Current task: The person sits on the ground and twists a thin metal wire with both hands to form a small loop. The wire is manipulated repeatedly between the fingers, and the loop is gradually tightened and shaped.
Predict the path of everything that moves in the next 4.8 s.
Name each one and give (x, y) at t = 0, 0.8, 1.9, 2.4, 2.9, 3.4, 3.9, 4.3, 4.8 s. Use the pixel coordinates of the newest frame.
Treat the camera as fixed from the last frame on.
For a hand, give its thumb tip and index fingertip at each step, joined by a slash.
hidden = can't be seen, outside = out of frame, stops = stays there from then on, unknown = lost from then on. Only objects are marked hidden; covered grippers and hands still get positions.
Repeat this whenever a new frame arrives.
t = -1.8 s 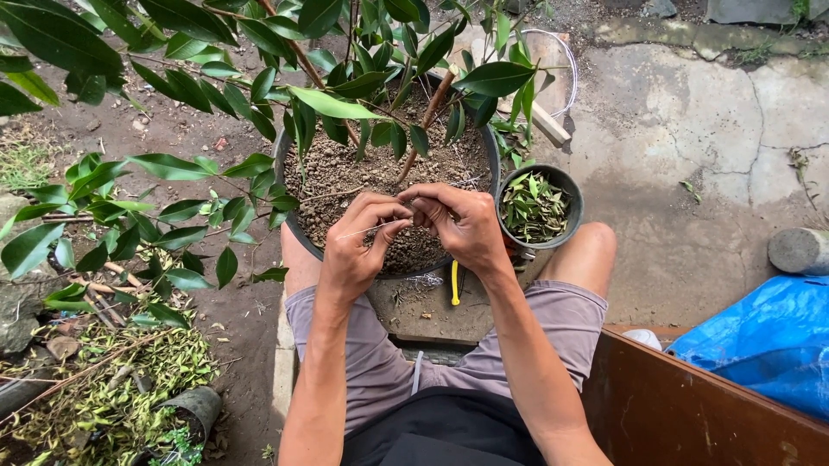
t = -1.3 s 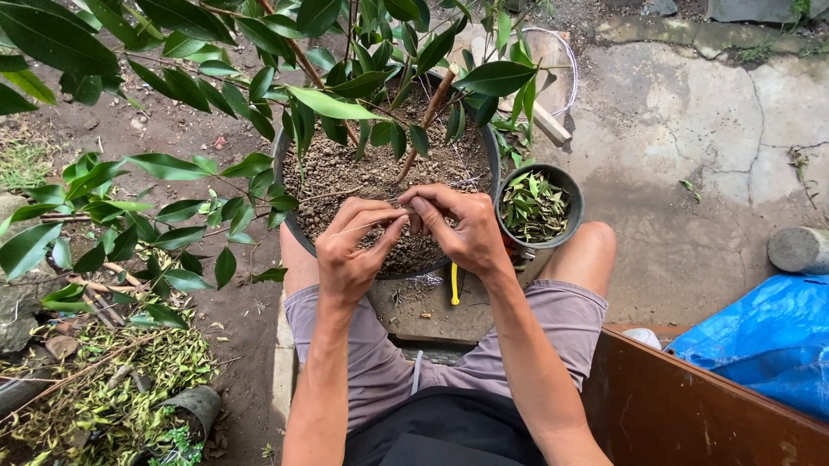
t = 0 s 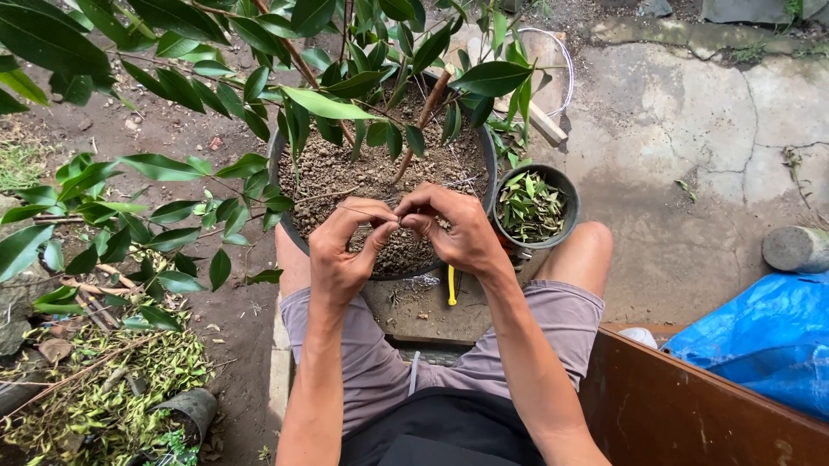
left hand: (392, 221)/(390, 221) (376, 214)/(373, 219) (400, 223)/(396, 218) (395, 221)/(389, 217) (395, 222)/(387, 225) (378, 209)/(382, 208) (375, 218)/(380, 218) (372, 213)/(380, 215) (369, 211)/(379, 218)
right hand: (403, 215)/(396, 213) (399, 218)/(383, 216) (414, 202)/(408, 194) (409, 206)/(405, 206) (404, 213)/(402, 230) (400, 217)/(396, 220) (399, 214)/(394, 212) (400, 218)/(391, 216) (399, 223)/(384, 219)

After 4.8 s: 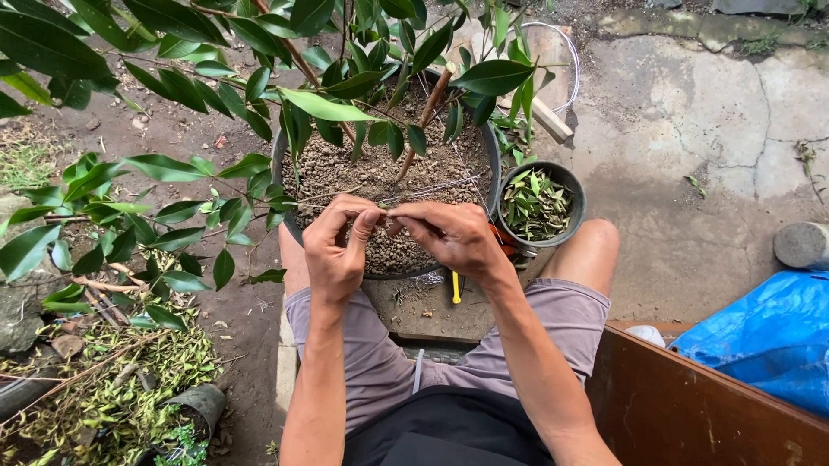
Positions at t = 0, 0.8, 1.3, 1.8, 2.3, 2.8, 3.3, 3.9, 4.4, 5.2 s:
thin silver metal wire: (389, 203) (390, 212) (385, 209) (379, 216) (383, 219) (390, 212) (394, 211) (393, 224) (392, 208) (384, 209)
left hand: (372, 209)/(381, 216) (395, 216)/(386, 211) (375, 209)/(370, 204) (387, 213)/(386, 211) (395, 215)/(397, 213) (392, 215)/(392, 213) (393, 215)/(389, 213) (401, 221)/(396, 221) (390, 211)/(394, 209) (390, 216)/(385, 208)
right hand: (402, 221)/(387, 217) (408, 217)/(397, 216) (410, 211)/(399, 203) (409, 210)/(400, 208) (417, 210)/(406, 209) (419, 209)/(411, 207) (416, 214)/(414, 216) (416, 214)/(412, 221) (416, 214)/(405, 209) (409, 217)/(407, 226)

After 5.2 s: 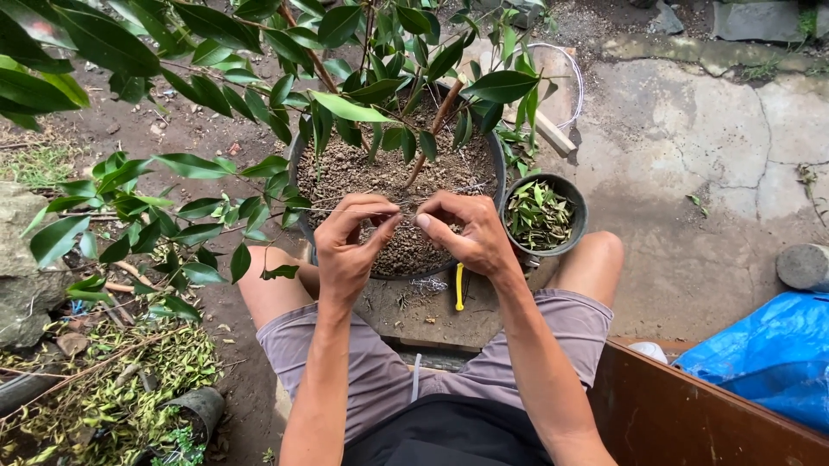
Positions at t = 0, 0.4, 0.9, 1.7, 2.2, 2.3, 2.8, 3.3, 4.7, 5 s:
right hand: (418, 218)/(416, 227) (416, 218)/(417, 228) (417, 210)/(409, 208) (423, 204)/(408, 186) (419, 206)/(413, 202) (417, 207)/(410, 203) (415, 208)/(411, 203) (420, 208)/(415, 204) (415, 209)/(408, 208) (410, 215)/(406, 214)

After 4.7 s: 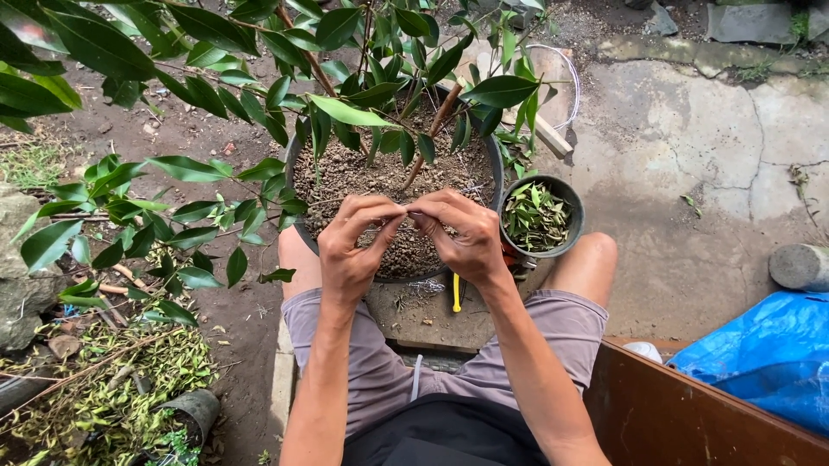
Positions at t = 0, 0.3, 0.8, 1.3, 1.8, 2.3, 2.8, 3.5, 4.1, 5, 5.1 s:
thin silver metal wire: (396, 210) (390, 214) (394, 211) (393, 213) (387, 222) (393, 228) (388, 229) (379, 220) (390, 230) (400, 221) (400, 219)
left hand: (401, 215)/(402, 209) (398, 214)/(398, 211) (388, 212)/(393, 209) (391, 214)/(397, 212) (398, 218)/(396, 214) (403, 221)/(404, 218) (400, 217)/(399, 220) (387, 220)/(385, 219) (401, 224)/(406, 215) stops
right hand: (413, 211)/(405, 210) (408, 217)/(404, 216) (416, 216)/(406, 217) (418, 210)/(409, 213) (413, 209)/(415, 189) (414, 206)/(418, 188) (425, 205)/(415, 190) (429, 211)/(413, 211) (416, 215)/(408, 223) (419, 207)/(418, 228) (422, 206)/(421, 229)

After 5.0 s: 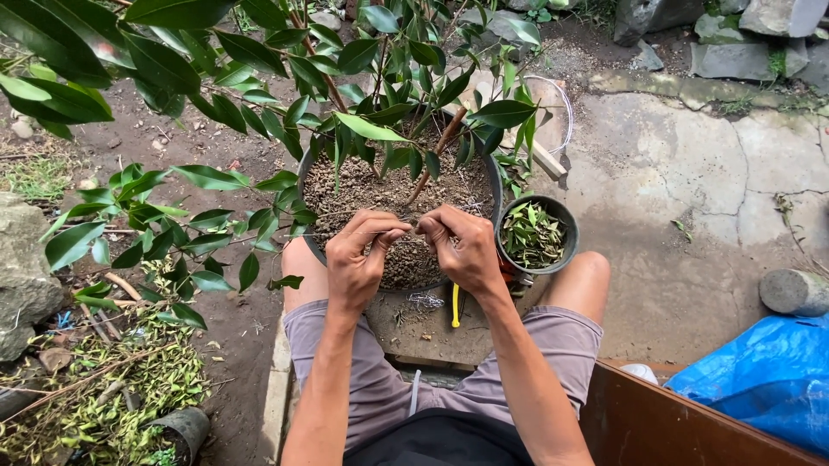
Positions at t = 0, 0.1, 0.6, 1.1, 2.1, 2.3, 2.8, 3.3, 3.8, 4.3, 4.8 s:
thin silver metal wire: (404, 229) (404, 228) (400, 223) (397, 223) (401, 232) (405, 232) (409, 229) (391, 248) (411, 228) (401, 224) (390, 225)
left hand: (398, 226)/(409, 227) (397, 225)/(406, 226) (391, 225)/(391, 223) (385, 226)/(383, 223) (408, 233)/(410, 232) (410, 235)/(414, 232) (404, 231)/(409, 232) (410, 244)/(409, 241) (408, 225)/(411, 236) (395, 228)/(399, 225) (381, 229)/(384, 229)
right hand: (422, 217)/(421, 238) (425, 217)/(423, 238) (420, 223)/(421, 241) (421, 222)/(421, 242) (428, 218)/(425, 233) (426, 217)/(424, 234) (430, 222)/(421, 228) (422, 230)/(416, 226) (428, 226)/(426, 221) (440, 213)/(435, 207) (419, 220)/(418, 212)

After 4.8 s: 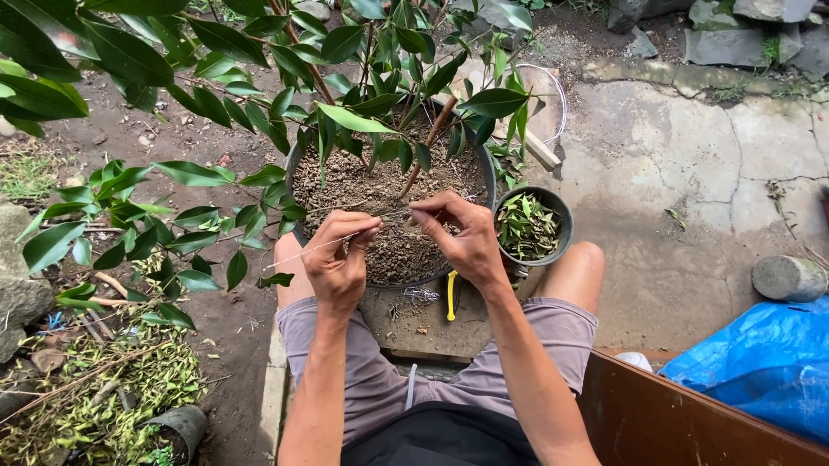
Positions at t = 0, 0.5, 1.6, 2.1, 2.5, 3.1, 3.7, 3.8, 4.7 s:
thin silver metal wire: (382, 220) (389, 216) (398, 220) (403, 229) (399, 229) (406, 228) (403, 229) (403, 227) (396, 213)
left hand: (374, 225)/(376, 225) (378, 219)/(380, 215) (385, 220)/(388, 216) (395, 229)/(402, 225) (402, 232)/(401, 229) (400, 234)/(397, 236) (388, 230)/(388, 236) (388, 230)/(390, 234) (375, 222)/(375, 222)
right hand: (412, 215)/(411, 206) (417, 210)/(415, 205) (416, 219)/(410, 230) (428, 215)/(421, 232) (429, 213)/(428, 235) (422, 217)/(422, 240) (422, 217)/(422, 240) (422, 216)/(423, 241) (430, 211)/(413, 206)

